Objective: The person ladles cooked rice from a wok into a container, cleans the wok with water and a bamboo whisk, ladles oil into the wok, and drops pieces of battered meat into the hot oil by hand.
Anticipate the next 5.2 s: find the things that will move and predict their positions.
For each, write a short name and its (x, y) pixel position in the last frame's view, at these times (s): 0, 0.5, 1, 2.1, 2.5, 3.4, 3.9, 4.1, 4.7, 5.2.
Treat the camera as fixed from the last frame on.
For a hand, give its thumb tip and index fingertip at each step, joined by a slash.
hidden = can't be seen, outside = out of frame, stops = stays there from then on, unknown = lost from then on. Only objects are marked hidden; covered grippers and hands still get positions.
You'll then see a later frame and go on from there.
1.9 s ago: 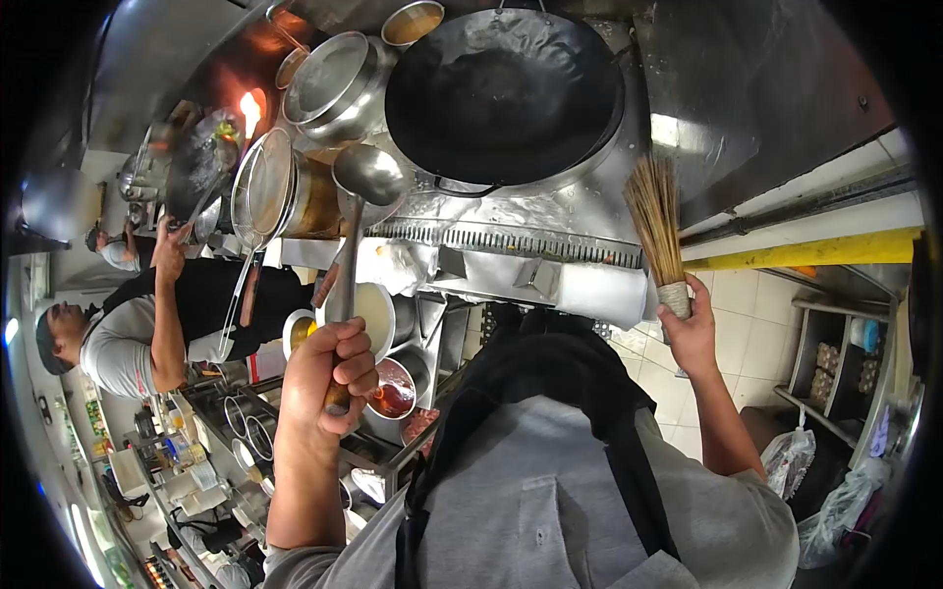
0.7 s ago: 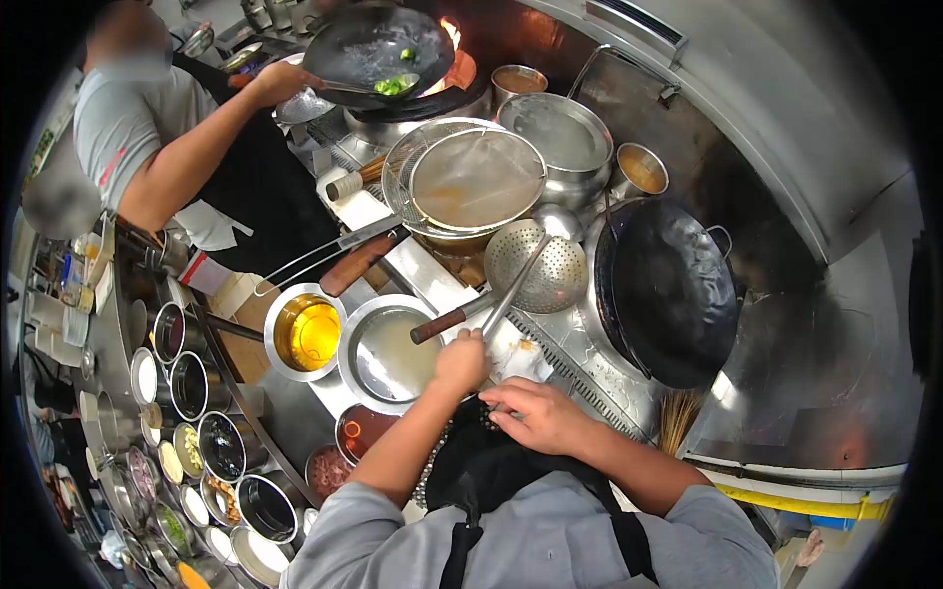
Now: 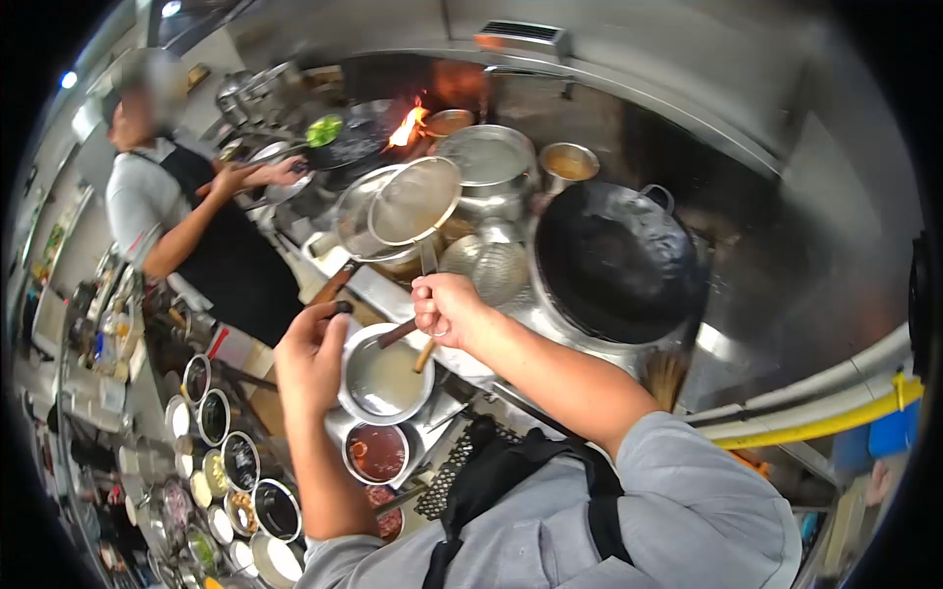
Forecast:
steel ladle with wooden handle: (469, 283) (469, 283) (469, 283) (469, 283) (469, 283) (503, 271) (580, 244) (562, 253) (480, 212) (428, 236)
fine mesh strainer with wire handle: (415, 203) (734, 260) (724, 166) (396, 206) (396, 206) (396, 206) (397, 209) (395, 204) (321, 288) (321, 307)
wide wire strainer with wooden handle: (380, 218) (380, 218) (380, 218) (380, 218) (380, 218) (380, 218) (381, 222) (384, 220) (321, 305) (320, 323)
left hand: (338, 320)/(333, 316) (436, 397)/(432, 384) (397, 398)/(391, 379) (402, 520)/(395, 512) (395, 519)/(389, 519) (363, 295)/(345, 273) (346, 293)/(347, 290) (369, 282)/(380, 287) (307, 423)/(317, 415) (316, 435)/(323, 426)
right hand: (420, 282)/(423, 295) (719, 346)/(734, 326) (678, 318)/(684, 298) (343, 334)/(349, 334) (461, 412)/(460, 408) (471, 298)/(482, 298) (582, 351)/(588, 323) (565, 349)/(566, 329) (501, 260)/(499, 250) (438, 246)/(443, 248)

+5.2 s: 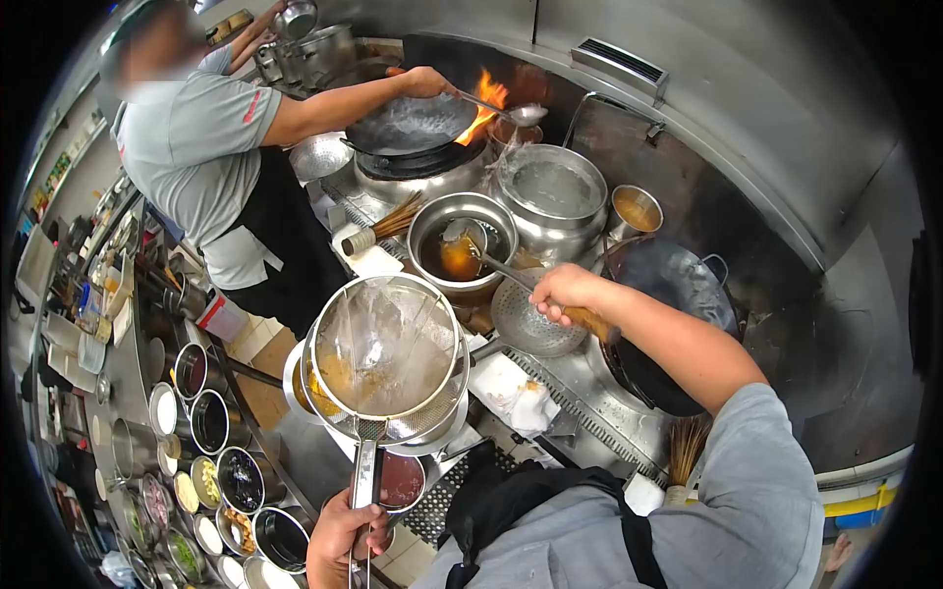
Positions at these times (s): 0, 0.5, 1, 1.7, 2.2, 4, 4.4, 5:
steel ladle with wooden handle: (501, 268) (537, 273) (611, 300) (704, 379) (711, 376) (573, 301) (625, 335) (719, 382)
fine mesh strainer with wire handle: (385, 348) (395, 320) (427, 277) (475, 228) (471, 230) (487, 173) (476, 203) (476, 228)
wide wire strainer with wooden handle: (385, 371) (396, 345) (427, 294) (474, 244) (474, 248) (484, 193) (478, 221) (473, 244)
left hand: (380, 510)/(384, 496) (383, 486)/(388, 474) (402, 426)/(411, 419) (450, 325)/(467, 331) (448, 341)/(456, 343) (424, 309)/(455, 312) (429, 320)/(453, 322) (425, 325)/(453, 334)
right hand: (538, 300)/(543, 304) (574, 294)/(562, 302) (653, 337)/(635, 339) (712, 424)/(703, 419) (706, 444)/(709, 424) (602, 324)/(591, 329) (655, 368)/(640, 368) (730, 417)/(719, 412)

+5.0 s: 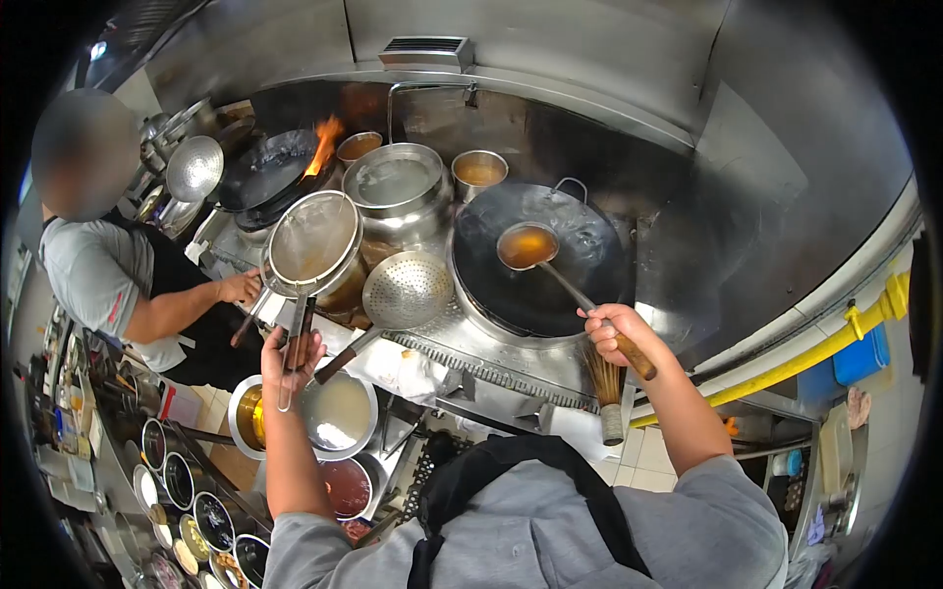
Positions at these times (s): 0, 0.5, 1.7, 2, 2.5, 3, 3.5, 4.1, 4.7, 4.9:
steel ladle with wooden handle: (561, 281) (603, 275) (591, 289) (540, 268) (347, 257) (310, 274) (324, 277) (353, 273) (498, 275) (539, 285)
fine mesh strainer with wire handle: (314, 239) (316, 238) (309, 240) (309, 240) (271, 191) (268, 182) (276, 189) (280, 193) (303, 240) (304, 241)
wide wire strainer with wooden handle: (311, 252) (313, 250) (308, 254) (308, 254) (265, 211) (261, 202) (270, 207) (276, 210) (301, 253) (304, 253)
left hand: (283, 327)/(309, 327) (270, 337)/(299, 337) (536, 339)/(524, 306) (264, 313)/(259, 320) (237, 295)/(247, 295) (226, 292)/(233, 292) (238, 293)/(246, 295) (250, 294)/(256, 296) (291, 329)/(299, 327) (281, 321)/(305, 327)
right hand: (594, 310)/(581, 311) (629, 342)/(621, 323) (610, 345)/(608, 340) (563, 328)/(564, 323) (380, 294)/(387, 294) (328, 281)/(331, 281) (350, 278)/(347, 288) (394, 280)/(388, 291) (544, 309)/(529, 310) (568, 314)/(561, 316)

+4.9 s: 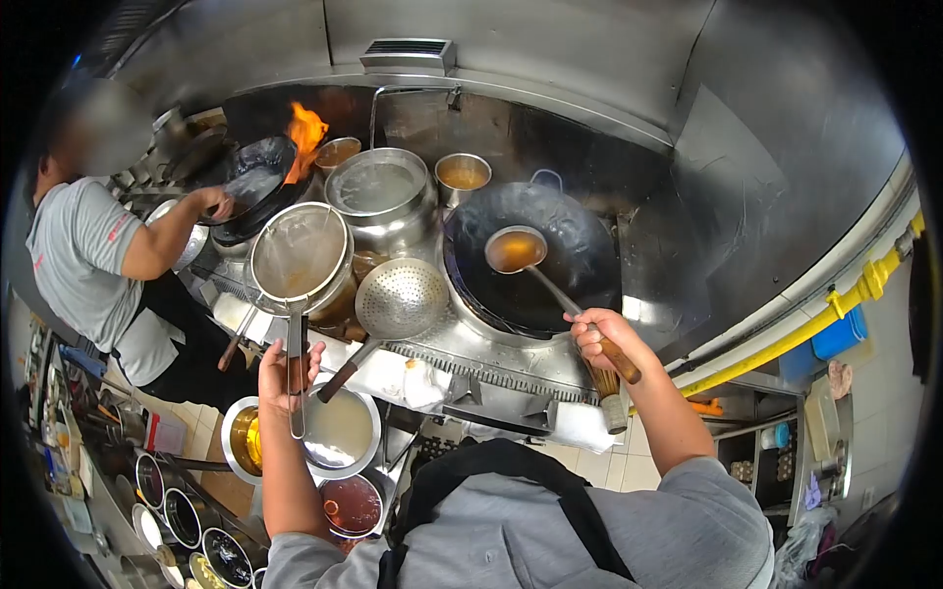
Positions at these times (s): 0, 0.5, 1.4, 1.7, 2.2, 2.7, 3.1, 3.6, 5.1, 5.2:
steel ladle with wooden handle: (550, 287) (574, 280) (315, 287) (315, 292) (335, 292) (403, 286) (510, 280) (590, 294) (387, 268) (355, 264)
fine mesh strainer with wire handle: (299, 253) (298, 254) (277, 193) (272, 201) (288, 209) (300, 223) (300, 248) (313, 249) (276, 200) (273, 187)
wide wire strainer with wooden handle: (301, 267) (299, 268) (269, 215) (264, 221) (282, 227) (293, 240) (301, 262) (310, 262) (274, 218) (269, 206)
left hand: (282, 340)/(308, 344) (294, 343)/(300, 350) (229, 327)/(246, 316) (230, 331)/(246, 320) (249, 331)/(271, 316) (261, 334)/(281, 322) (288, 350)/(303, 341) (388, 512)/(407, 511) (243, 318)/(265, 316) (233, 311)/(256, 307)
right hand: (580, 314)/(572, 316) (598, 339)/(595, 327) (330, 300)/(332, 306) (331, 290)/(341, 289) (366, 296)/(366, 304) (446, 299)/(438, 307) (566, 312)/(550, 313) (612, 331)/(615, 330) (426, 302)/(433, 305) (392, 300)/(398, 302)

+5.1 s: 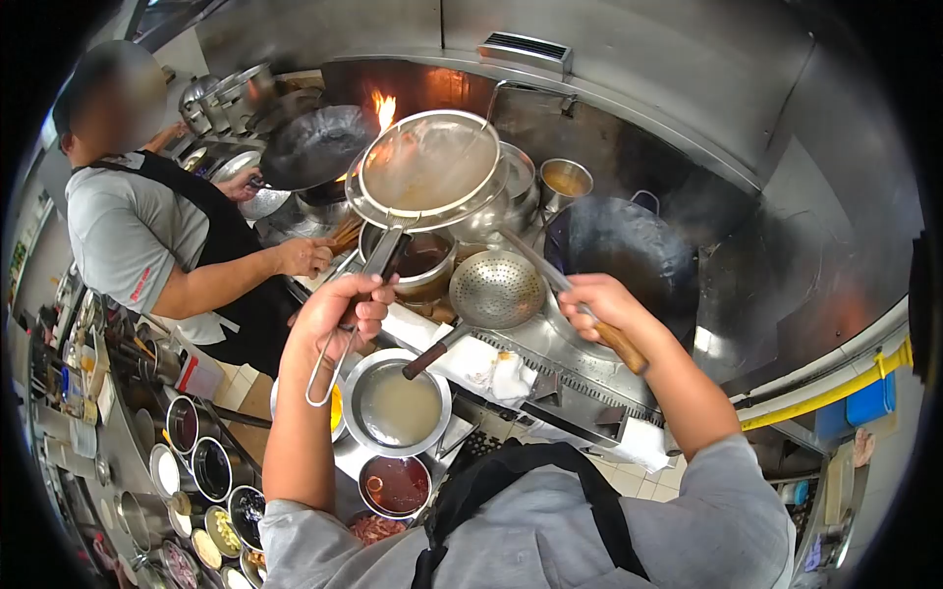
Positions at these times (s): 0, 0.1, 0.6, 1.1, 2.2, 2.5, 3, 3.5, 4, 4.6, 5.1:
steel ladle with wooden handle: (530, 258) (494, 246) (426, 266) (458, 264) (643, 292) (670, 298) (663, 289) (536, 258) (434, 265) (458, 261) (558, 271)
fine mesh strainer with wire handle: (429, 163) (430, 149) (402, 158) (408, 166) (419, 225) (420, 224) (411, 227) (422, 180) (417, 160) (412, 168) (417, 194)
wide wire strainer with wooden handle: (424, 181) (425, 167) (399, 176) (404, 183) (414, 239) (414, 238) (410, 240) (426, 196) (418, 178) (412, 184) (417, 209)
left hand: (374, 278)/(395, 280) (366, 268)/(390, 269) (352, 283)/(365, 282) (366, 283)/(378, 282) (390, 313)/(417, 322) (387, 300)/(417, 315) (386, 312)/(412, 325) (381, 311)/(396, 303) (353, 301)/(373, 294) (362, 297)/(386, 290) (378, 309)/(398, 304)
right hand: (564, 298)/(569, 301) (526, 290)/(530, 292) (436, 269)/(445, 269) (491, 272)/(492, 279) (688, 328)/(670, 326) (681, 345)/(682, 348) (683, 335)/(672, 329) (574, 291)/(561, 290) (441, 269)/(444, 272) (495, 270)/(488, 280) (615, 301)/(597, 306)

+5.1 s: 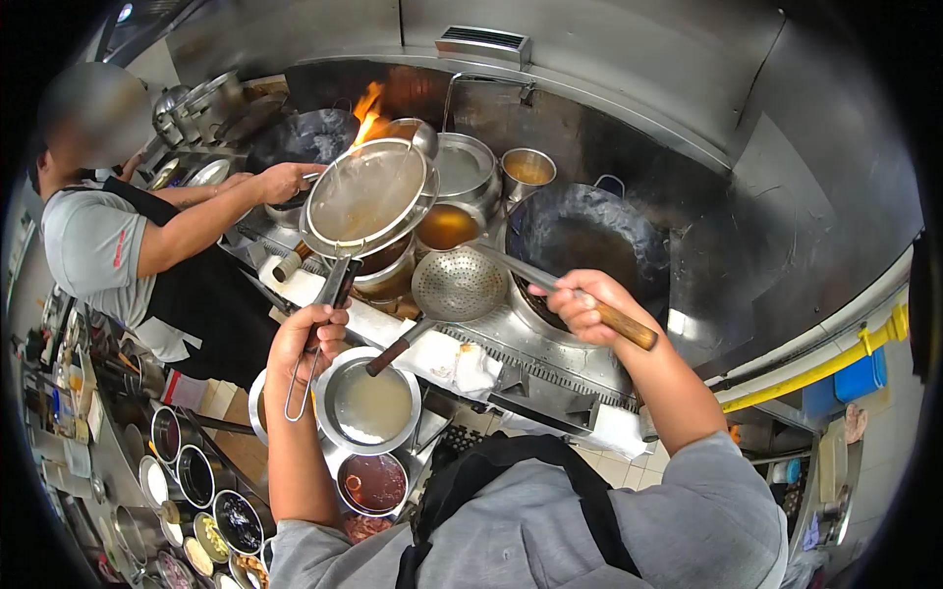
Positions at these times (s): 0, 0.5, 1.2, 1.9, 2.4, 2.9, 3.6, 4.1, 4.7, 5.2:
steel ladle with wooden handle: (504, 259) (620, 286) (585, 283) (450, 319) stops
fine mesh strainer with wire handle: (367, 193) (367, 230) stops
wide wire strainer with wooden handle: (368, 208) (364, 244) stops
left hand: (325, 308)/(346, 302) (330, 323)/(350, 324) (318, 387)/(328, 393) outside outside unknown
right hand: (563, 286)/(544, 292) (646, 318)/(644, 321) (581, 355)/(584, 342) (417, 331)/(420, 336) (456, 520)/(442, 504) outside outside outside outside outside

